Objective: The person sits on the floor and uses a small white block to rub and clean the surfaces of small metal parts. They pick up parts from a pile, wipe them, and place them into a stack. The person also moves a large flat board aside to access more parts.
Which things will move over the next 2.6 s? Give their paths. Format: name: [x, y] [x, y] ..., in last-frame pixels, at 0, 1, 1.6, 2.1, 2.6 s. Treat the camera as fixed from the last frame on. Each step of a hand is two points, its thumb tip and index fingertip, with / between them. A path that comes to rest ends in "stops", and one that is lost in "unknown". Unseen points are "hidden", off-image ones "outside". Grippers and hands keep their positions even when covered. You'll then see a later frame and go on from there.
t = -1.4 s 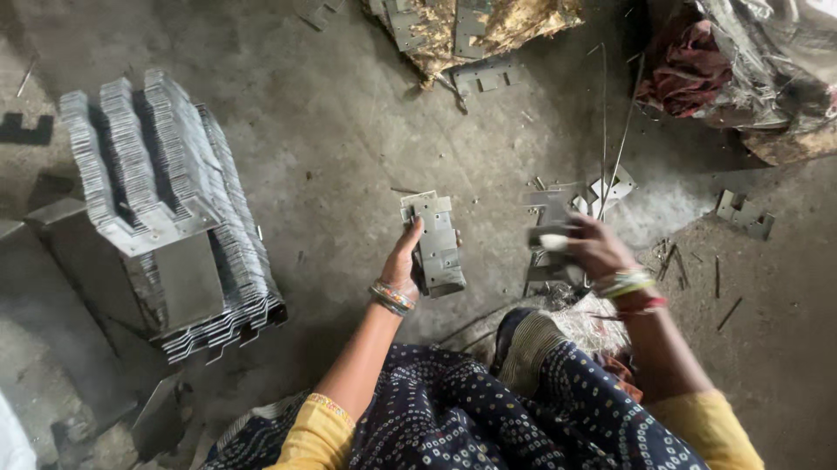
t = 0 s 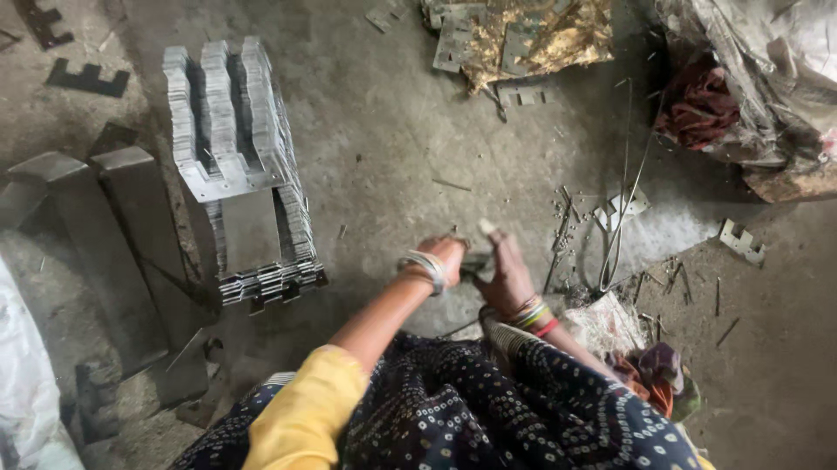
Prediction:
stack of metal hinge plates: [476, 265] [457, 273] [384, 223] [255, 223] hidden
left hand: [452, 266]/[458, 254] [438, 249]/[433, 228] [266, 283]/[260, 273] [275, 294]/[278, 272] [281, 288]/[272, 267]
right hand: [470, 276]/[483, 227] [458, 285]/[459, 251] [394, 234]/[394, 210] [258, 220]/[225, 181] [342, 201]/[328, 146]

